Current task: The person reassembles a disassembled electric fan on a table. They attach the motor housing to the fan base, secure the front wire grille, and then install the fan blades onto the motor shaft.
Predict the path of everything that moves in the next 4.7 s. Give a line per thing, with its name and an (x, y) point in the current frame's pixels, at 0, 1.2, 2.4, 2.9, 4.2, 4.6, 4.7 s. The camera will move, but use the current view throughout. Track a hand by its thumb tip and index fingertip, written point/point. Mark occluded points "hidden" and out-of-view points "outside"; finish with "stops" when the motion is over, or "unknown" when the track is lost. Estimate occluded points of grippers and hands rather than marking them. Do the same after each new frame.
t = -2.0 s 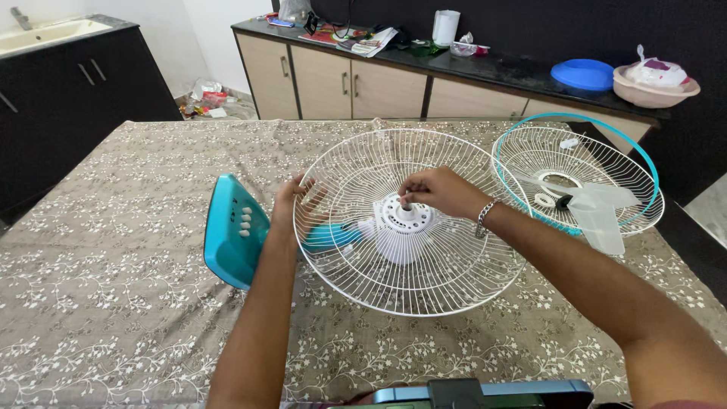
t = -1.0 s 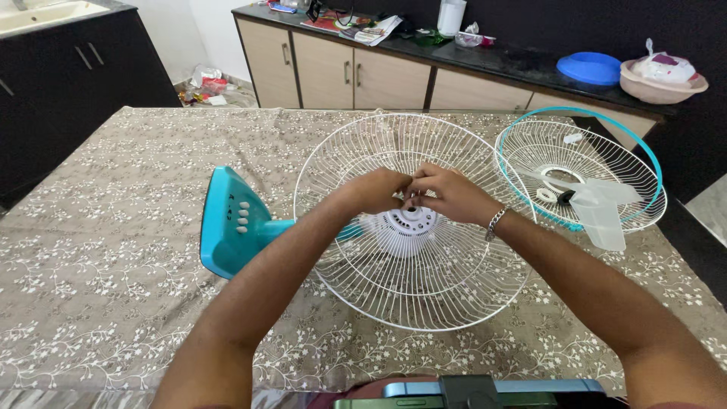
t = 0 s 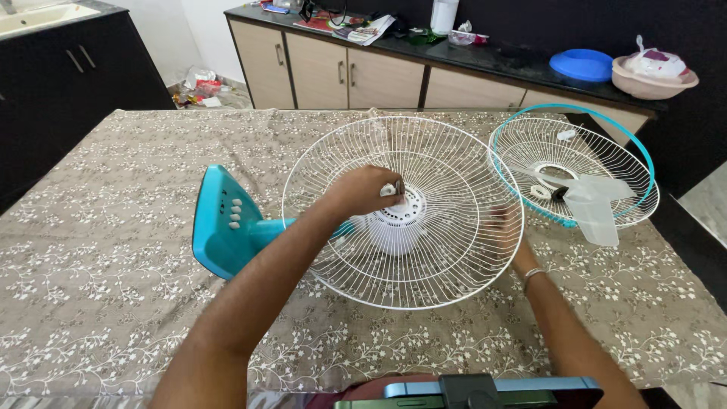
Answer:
left hand: (402, 200)/(395, 191) (409, 200)/(401, 193) (405, 218)/(406, 201) (409, 209)/(406, 201) (397, 218)/(396, 196) stops
right hand: (494, 224)/(496, 220) (498, 195)/(466, 195) (497, 166)/(488, 160) (495, 161)/(487, 165) (511, 157)/(517, 154) (526, 193)/(538, 183) (527, 196)/(537, 181)

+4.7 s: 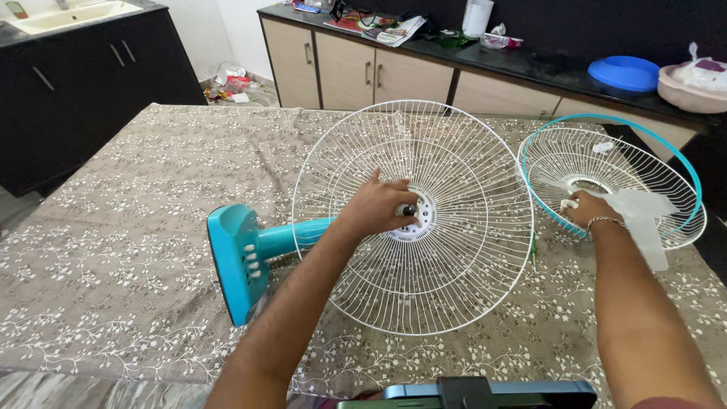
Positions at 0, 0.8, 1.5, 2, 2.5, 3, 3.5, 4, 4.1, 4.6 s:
white plastic lock nut: (568, 204) (562, 198) (495, 166) (427, 185) (420, 190) (408, 207) stops
left hand: (418, 226)/(416, 206) (417, 224)/(415, 204) (413, 219)/(413, 179) (412, 225)/(415, 175) (409, 226)/(412, 173) (403, 217)/(410, 164) (403, 221)/(414, 170) (403, 221)/(412, 182) stops
right hand: (556, 209)/(568, 194) (574, 191)/(565, 184) (512, 154)/(498, 152) (436, 171)/(427, 174) (430, 173)/(422, 178) (410, 190)/(416, 183) (409, 208)/(405, 202) (411, 210)/(407, 203) stops

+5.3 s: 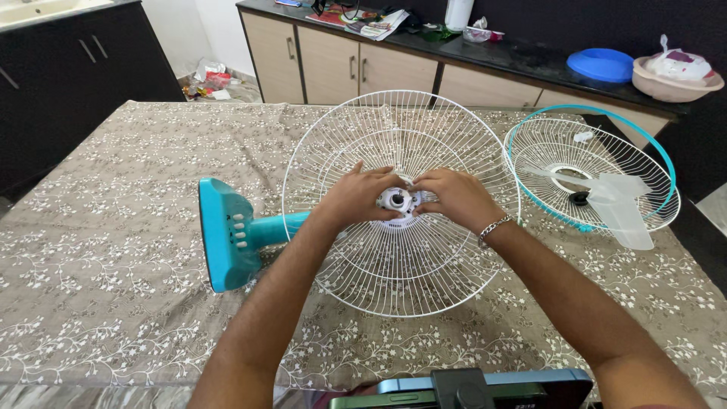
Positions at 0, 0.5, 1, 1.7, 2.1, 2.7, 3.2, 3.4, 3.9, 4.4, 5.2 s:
left hand: (400, 223)/(403, 190) (398, 213)/(404, 189) (399, 213)/(401, 188) (397, 213)/(404, 188) (390, 214)/(408, 189) (406, 222)/(404, 172) (399, 218)/(406, 174) (385, 213)/(402, 160) (394, 238)/(393, 171) stops
right hand: (416, 218)/(411, 195) (417, 218)/(413, 196) (416, 217)/(411, 195) (415, 217)/(412, 195) (416, 218)/(412, 194) (417, 216)/(412, 195) (416, 212)/(418, 179) (416, 212)/(414, 181) (414, 216)/(412, 176) (400, 230)/(408, 189) (395, 212)/(411, 169)

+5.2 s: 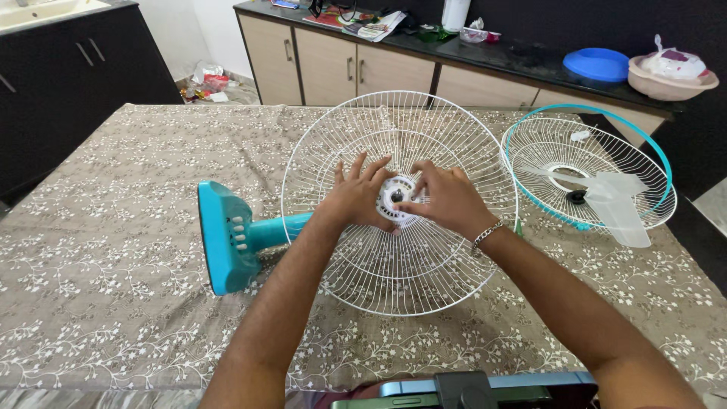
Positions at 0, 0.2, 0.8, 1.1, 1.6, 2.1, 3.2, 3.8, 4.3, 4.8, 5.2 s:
right hand: (395, 213)/(411, 170) (397, 217)/(410, 173) (395, 216)/(405, 179) (405, 217)/(417, 190) (396, 213)/(405, 180) (394, 227)/(397, 185) (407, 227)/(403, 189) (399, 219)/(398, 182) (385, 213)/(398, 186) (394, 219)/(403, 189) (398, 222)/(391, 186)

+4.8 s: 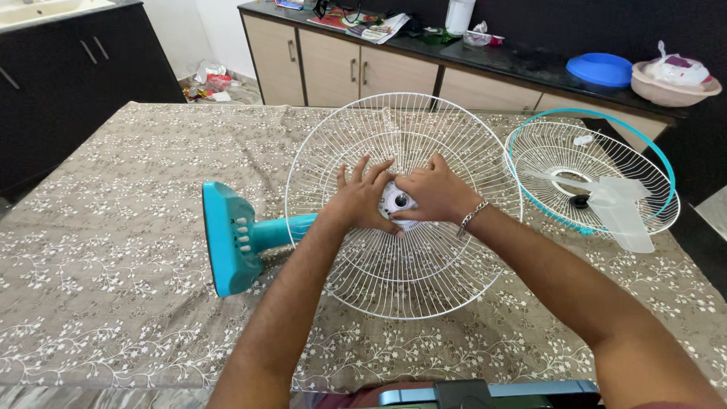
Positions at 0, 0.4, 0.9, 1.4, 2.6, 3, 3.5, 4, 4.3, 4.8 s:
right hand: (395, 221)/(404, 190) (399, 223)/(392, 187) (401, 224)/(397, 189) (407, 220)/(388, 198) (403, 221)/(410, 189) (393, 218)/(417, 197) (407, 216)/(395, 185) (391, 217)/(405, 188) (386, 212)/(407, 190) (394, 220)/(412, 193)

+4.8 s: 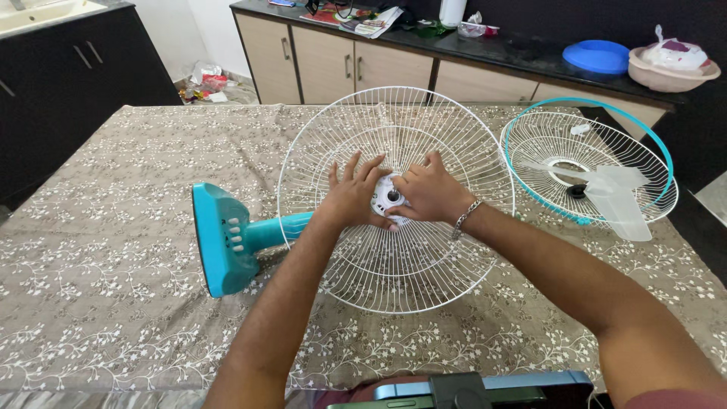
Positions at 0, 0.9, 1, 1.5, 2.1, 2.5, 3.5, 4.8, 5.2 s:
right hand: (388, 215)/(405, 187) (403, 212)/(393, 181) (401, 213)/(393, 180) (381, 211)/(405, 193) (408, 209)/(390, 181) (408, 206)/(389, 181) (382, 210)/(403, 187) (410, 202)/(390, 176) (409, 207)/(394, 178)

